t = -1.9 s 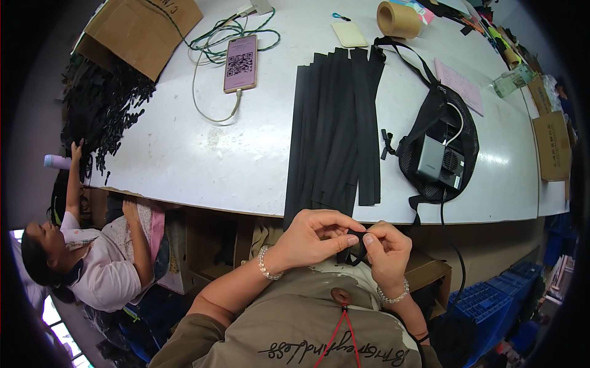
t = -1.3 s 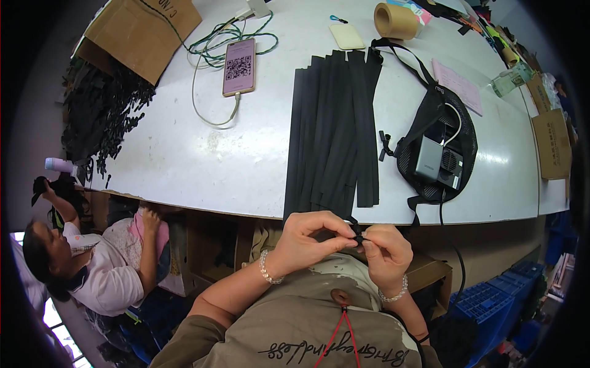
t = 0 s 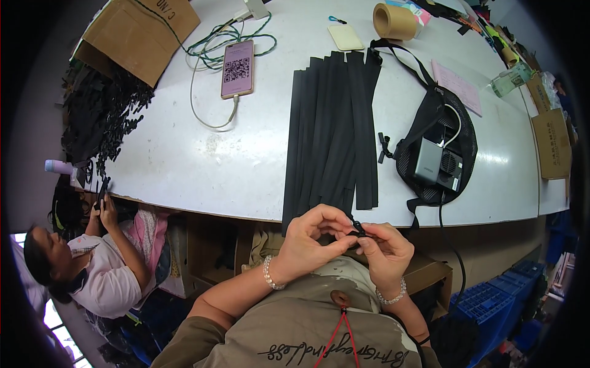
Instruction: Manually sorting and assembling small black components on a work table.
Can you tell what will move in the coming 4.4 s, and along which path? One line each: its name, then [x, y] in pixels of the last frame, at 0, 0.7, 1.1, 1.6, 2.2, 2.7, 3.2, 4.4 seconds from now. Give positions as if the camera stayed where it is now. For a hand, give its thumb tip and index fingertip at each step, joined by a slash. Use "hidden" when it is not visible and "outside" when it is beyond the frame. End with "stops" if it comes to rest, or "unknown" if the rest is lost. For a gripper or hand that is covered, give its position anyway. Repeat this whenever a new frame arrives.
black zipper tape: [355, 236] [354, 233] [356, 238] [357, 241] [356, 243] [351, 241] [350, 248] [357, 254]
left hand: [352, 240]/[348, 223] [349, 239]/[339, 217] [349, 242]/[343, 221] [348, 239]/[348, 226] [346, 242]/[345, 231] [350, 234]/[356, 222] [350, 233]/[357, 222] [359, 246]/[361, 229]
right hand: [361, 242]/[365, 226] [360, 237]/[360, 227] [362, 240]/[362, 232] [358, 244]/[368, 229] [355, 247]/[366, 237] [358, 236]/[361, 234] [359, 237]/[358, 243] [373, 244]/[367, 244]

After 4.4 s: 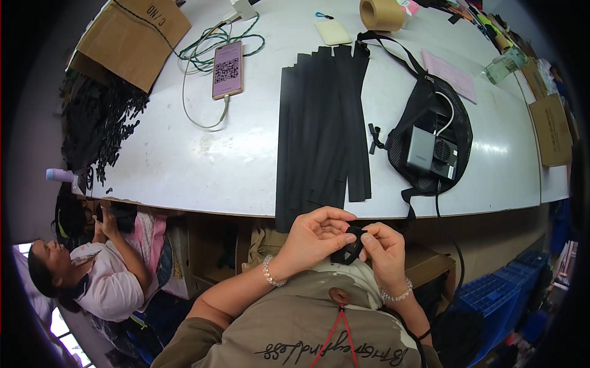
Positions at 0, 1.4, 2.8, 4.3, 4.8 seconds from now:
black zipper tape: [351, 247] [354, 241] [363, 241] [361, 219] [360, 215]
black zipper slider with pull tab: [355, 229] [357, 224] [368, 234] [364, 208] [356, 196]
left hand: [353, 238]/[354, 221] [350, 226]/[351, 225] [362, 247]/[365, 234] [359, 214]/[366, 205] [348, 201]/[360, 193]
right hand: [367, 236]/[361, 236] [364, 224]/[363, 225] [373, 240]/[375, 237] [366, 219]/[367, 221] [444, 243]/[452, 241]

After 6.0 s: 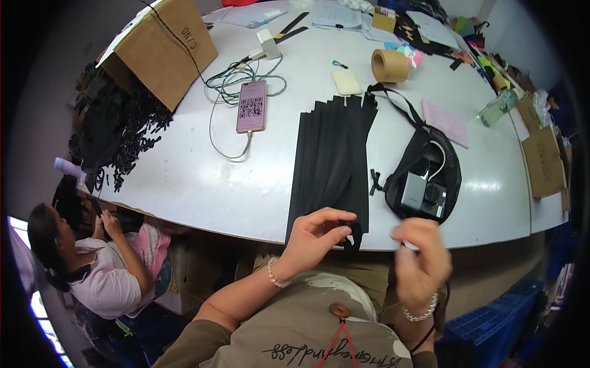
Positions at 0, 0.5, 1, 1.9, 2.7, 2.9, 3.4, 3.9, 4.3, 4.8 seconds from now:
black zipper tape: [354, 236] [360, 237] [360, 235] [365, 243] [360, 246] [360, 248] [363, 235] [368, 243] [367, 243] [361, 250]
black zipper slider with pull tab: [353, 226] [364, 229] [363, 222] [367, 236] [366, 232] [364, 231] [364, 228] [367, 236] stops
left hand: [349, 231]/[353, 216] [357, 233]/[360, 222] [356, 233]/[356, 220] [360, 243]/[368, 231] [361, 237]/[367, 226] [361, 233]/[364, 223] [359, 234]/[360, 221] [367, 246]/[362, 232] [365, 247]/[365, 230] [360, 240]/[365, 230]
right hand: [403, 249]/[403, 239] outside/[479, 346] [408, 311]/[437, 279] [366, 248]/[370, 244] [366, 243]/[366, 239] [368, 239]/[366, 233] [382, 231]/[371, 227] [373, 239]/[370, 234] [377, 238]/[371, 234] [385, 242]/[376, 240]

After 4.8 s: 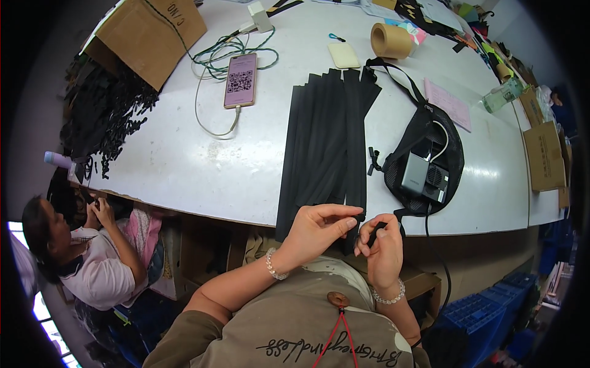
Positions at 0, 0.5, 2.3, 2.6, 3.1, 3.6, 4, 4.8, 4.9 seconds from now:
black zipper tape: [356, 236] [352, 237] [351, 243] [352, 244] [352, 245] [352, 245] [352, 247] [347, 260] [345, 259]
black zipper slider with pull tab: [360, 218] [354, 217] [354, 226] [355, 229] [356, 231] [356, 228] [357, 229] [356, 246] [354, 246]
left hand: [354, 224]/[360, 213] [347, 220]/[356, 212] [348, 231]/[354, 221] [351, 238]/[356, 222] [350, 236]/[357, 226] [351, 234]/[357, 226] [351, 235]/[357, 226] [351, 250]/[349, 247] [349, 249]/[347, 246]
right hand: [382, 227]/[372, 225] [368, 230]/[361, 231] [361, 235]/[363, 242] [364, 236]/[362, 240] [363, 237]/[362, 239] [363, 234]/[362, 236] [363, 234]/[362, 236] [362, 251]/[360, 250] [359, 249]/[358, 250]

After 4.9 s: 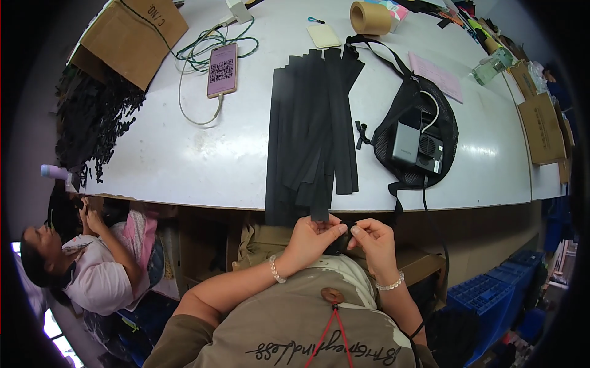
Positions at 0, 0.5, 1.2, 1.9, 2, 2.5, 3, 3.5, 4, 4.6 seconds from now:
black zipper tape: [341, 241] [339, 235] [339, 236] [349, 236] [349, 236] [350, 235] [357, 224] [357, 216] [357, 214] [352, 215]
black zipper slider with pull tab: [349, 226] [346, 217] [346, 218] [353, 225] [353, 224] [354, 226] [359, 219] [360, 206] stops
left hand: [345, 229]/[342, 227] [339, 221]/[341, 222] [341, 218]/[343, 217] [343, 237]/[343, 232] [343, 238]/[343, 233] [347, 240]/[346, 231] [352, 231]/[351, 223] [356, 221]/[359, 216] [354, 220]/[359, 216] [350, 215]/[357, 202]
right hand: [355, 229]/[354, 230] [353, 221]/[352, 222] [352, 220]/[352, 220] [358, 237]/[359, 233] [359, 238]/[360, 234] [361, 235]/[363, 233] [363, 230]/[363, 220] [362, 218]/[362, 207] [363, 215]/[362, 207] [358, 218]/[358, 207]

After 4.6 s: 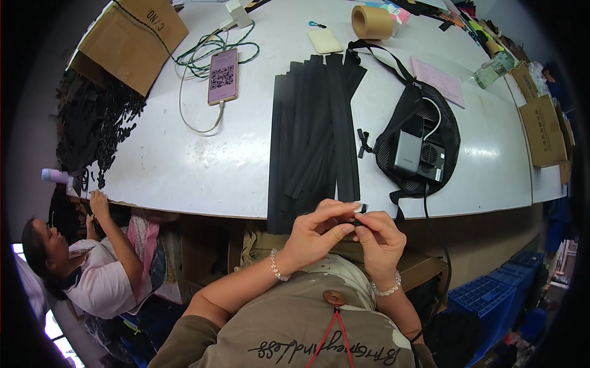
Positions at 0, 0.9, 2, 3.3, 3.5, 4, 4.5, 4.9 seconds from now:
black zipper slider with pull tab: [360, 212] [348, 209] [354, 219] [352, 218] stops
left hand: [351, 225]/[358, 212] [340, 210]/[348, 202] [347, 218]/[352, 215] [346, 225]/[346, 216] [346, 231]/[343, 222] [346, 236]/[339, 220] [347, 229]/[354, 212] [342, 223]/[351, 212]
right hand: [359, 228]/[359, 217] [361, 224]/[365, 235] [357, 223]/[364, 235] [361, 226]/[359, 229] [358, 228]/[362, 222] [353, 235]/[357, 223] [358, 223]/[358, 215] [357, 226]/[354, 224]

